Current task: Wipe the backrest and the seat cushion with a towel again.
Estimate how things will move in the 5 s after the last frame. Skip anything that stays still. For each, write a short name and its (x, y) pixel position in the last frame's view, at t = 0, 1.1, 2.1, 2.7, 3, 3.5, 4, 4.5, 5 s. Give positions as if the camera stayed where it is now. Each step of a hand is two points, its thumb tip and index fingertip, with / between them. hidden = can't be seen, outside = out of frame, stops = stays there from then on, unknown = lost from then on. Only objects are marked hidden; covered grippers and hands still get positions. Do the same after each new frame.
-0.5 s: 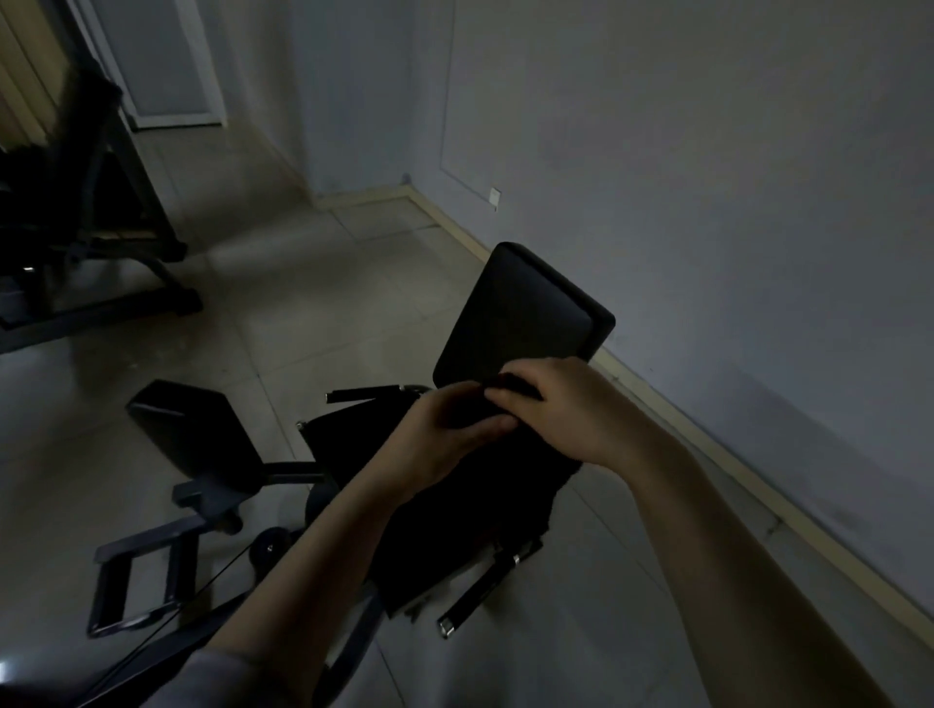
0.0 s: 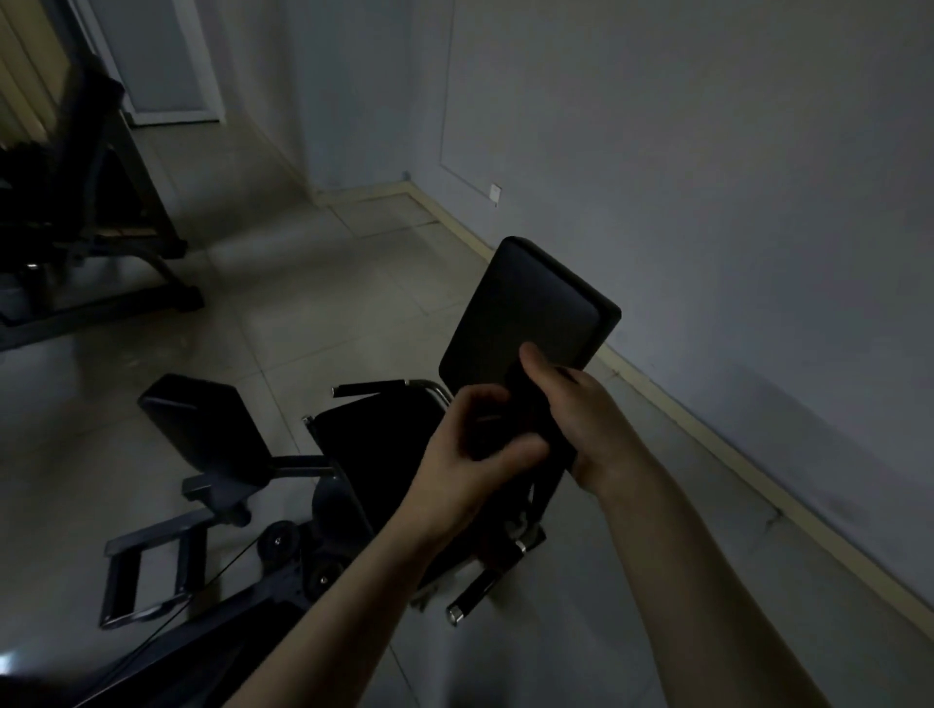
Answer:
dark brown towel: (511, 474) (517, 517) (440, 460) (531, 430) (550, 477) (497, 548) (355, 584) (224, 679) (260, 668)
left hand: (550, 432)/(523, 398) (474, 430)/(506, 426) (405, 405)/(423, 356) (564, 480)/(558, 439) (531, 461)/(555, 477) (491, 527)/(521, 486) (322, 684)/(335, 660) outside/(189, 700) outside/(223, 653)
right hand: (512, 347)/(491, 379) (524, 420)/(528, 379) (481, 405)/(487, 390) (499, 275)/(499, 259) (576, 400)/(575, 391) (501, 529)/(486, 501) (395, 543)/(364, 527) (258, 612)/(268, 580) (290, 686)/(278, 619)

